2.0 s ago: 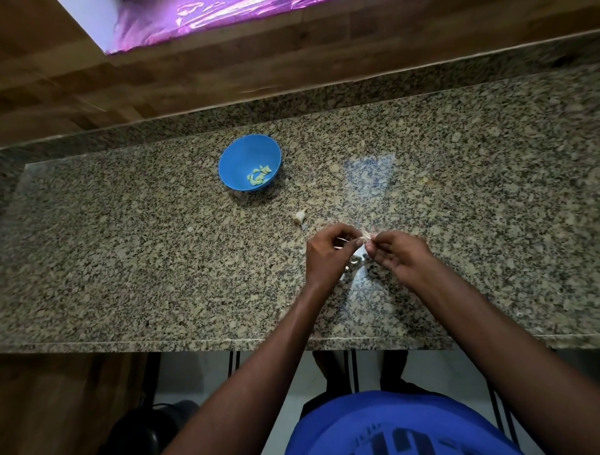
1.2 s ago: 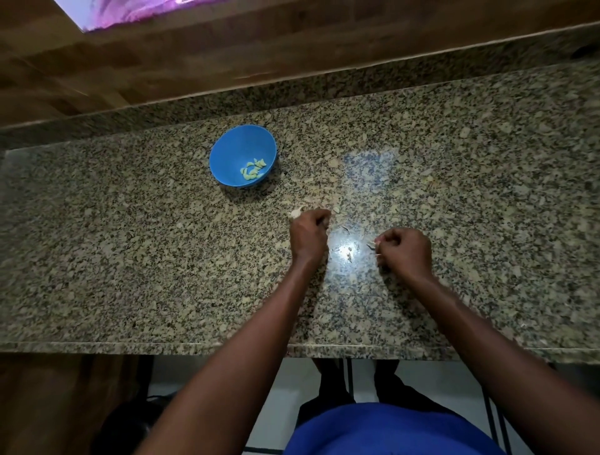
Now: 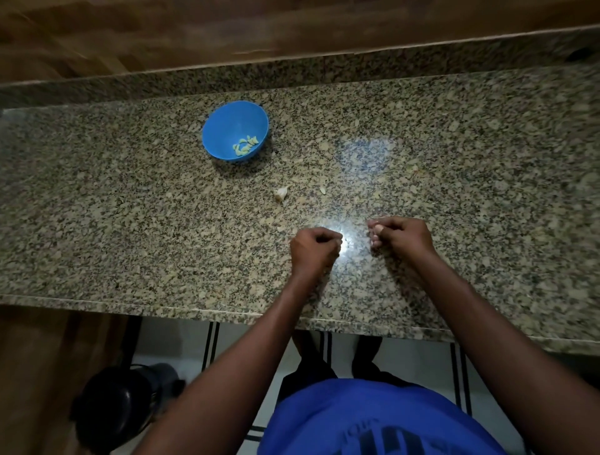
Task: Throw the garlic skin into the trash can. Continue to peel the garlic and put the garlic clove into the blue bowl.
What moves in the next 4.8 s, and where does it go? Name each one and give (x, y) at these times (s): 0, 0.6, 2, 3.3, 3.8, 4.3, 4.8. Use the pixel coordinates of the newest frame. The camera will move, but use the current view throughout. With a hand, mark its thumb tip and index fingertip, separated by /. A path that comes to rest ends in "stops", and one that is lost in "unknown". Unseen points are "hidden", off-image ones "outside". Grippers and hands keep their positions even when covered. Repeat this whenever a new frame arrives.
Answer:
papery garlic skin: (375, 232) (380, 241) (98, 356) outside (92, 418) hidden hidden
left hand: (334, 243)/(337, 239) (354, 250)/(355, 255) (82, 361)/(75, 361) outside (90, 429)/(95, 424) (114, 412)/(119, 412) (90, 413)/(95, 412)
right hand: (376, 232)/(372, 230) (377, 244)/(381, 243) (129, 337)/(125, 335) outside (97, 409)/(92, 409) (127, 392)/(129, 390) (91, 398)/(99, 397)

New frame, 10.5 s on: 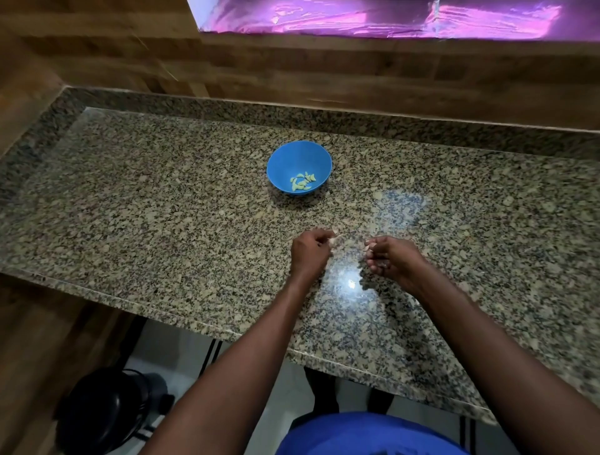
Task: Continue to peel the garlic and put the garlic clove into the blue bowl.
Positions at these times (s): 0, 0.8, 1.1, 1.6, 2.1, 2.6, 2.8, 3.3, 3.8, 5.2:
small garlic clove: (368, 247) (382, 274) hidden hidden hidden hidden hidden (383, 273) (390, 263) (394, 266)
left hand: (328, 244)/(331, 233) (350, 271)/(357, 269) (340, 273)/(343, 258) (354, 287)/(345, 260) (354, 286)/(345, 260) (354, 287)/(345, 260) (355, 286)/(347, 259) (378, 272)/(375, 269) (382, 261)/(382, 259) (388, 270)/(389, 254)
right hand: (374, 252)/(366, 248) (382, 278)/(385, 275) (383, 275)/(386, 274) (377, 272)/(384, 269) (386, 264)/(379, 270) (375, 272)/(383, 271) (380, 271)/(380, 271) (388, 274)/(389, 270) (395, 266)/(393, 266) (399, 265)/(400, 269)

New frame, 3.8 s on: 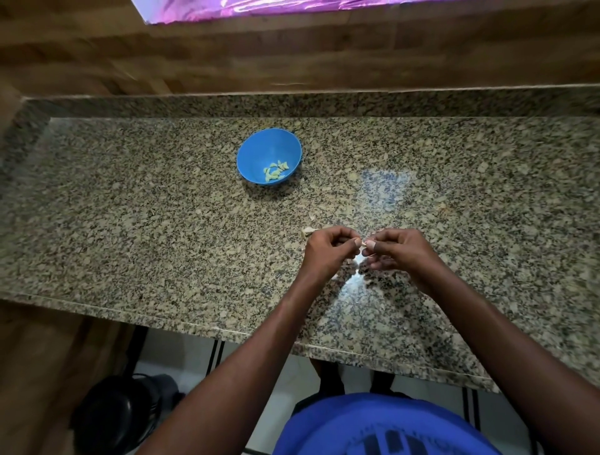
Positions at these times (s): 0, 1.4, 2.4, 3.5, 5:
left hand: (356, 242)/(356, 241) (360, 251)/(361, 236) (355, 248)/(358, 242) (364, 252)/(362, 248) (365, 250)/(364, 247)
right hand: (368, 247)/(368, 247) (371, 245)/(372, 249) (373, 250)/(372, 260) stops

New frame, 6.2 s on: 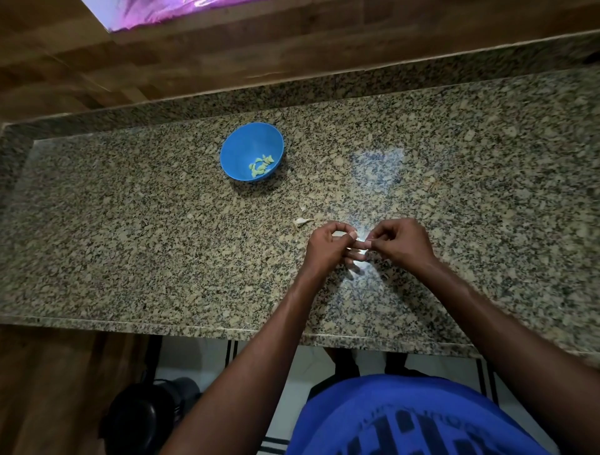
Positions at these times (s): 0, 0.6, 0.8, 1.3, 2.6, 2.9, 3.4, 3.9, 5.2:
small garlic clove: (352, 235) (353, 239) (352, 242) (359, 243) (364, 237) (367, 238) (368, 237) stops
left hand: (352, 235)/(350, 235) (347, 243)/(351, 239) (346, 245)/(354, 241) (358, 250)/(360, 245) (360, 244)/(363, 235) (361, 244)/(363, 238) (364, 247)/(363, 239) (369, 244)/(364, 238) (366, 237)/(364, 236)

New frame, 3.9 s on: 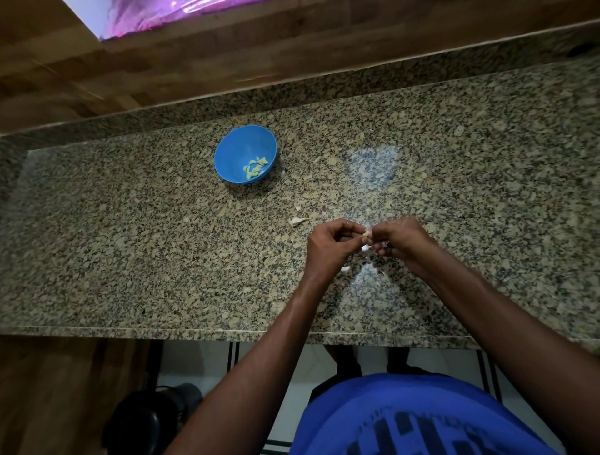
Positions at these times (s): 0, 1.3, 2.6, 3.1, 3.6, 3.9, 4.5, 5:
small garlic clove: (367, 235) (366, 232) (344, 212) (344, 212) (344, 212) (344, 212) hidden hidden
papery garlic skin: hidden hidden (381, 240) (400, 242) (403, 250) (390, 256) (134, 375) outside
left hand: (364, 240)/(359, 234) (361, 233)/(359, 233) (344, 240)/(342, 229) (389, 269)/(382, 260) (346, 267)/(353, 269) (361, 265)/(360, 261) (107, 402)/(92, 405) outside
right hand: (372, 236)/(371, 238) (370, 234)/(372, 236) (383, 240)/(383, 238) (401, 245)/(399, 248) (404, 256)/(405, 254) (391, 257)/(390, 253) (151, 369)/(146, 365) outside

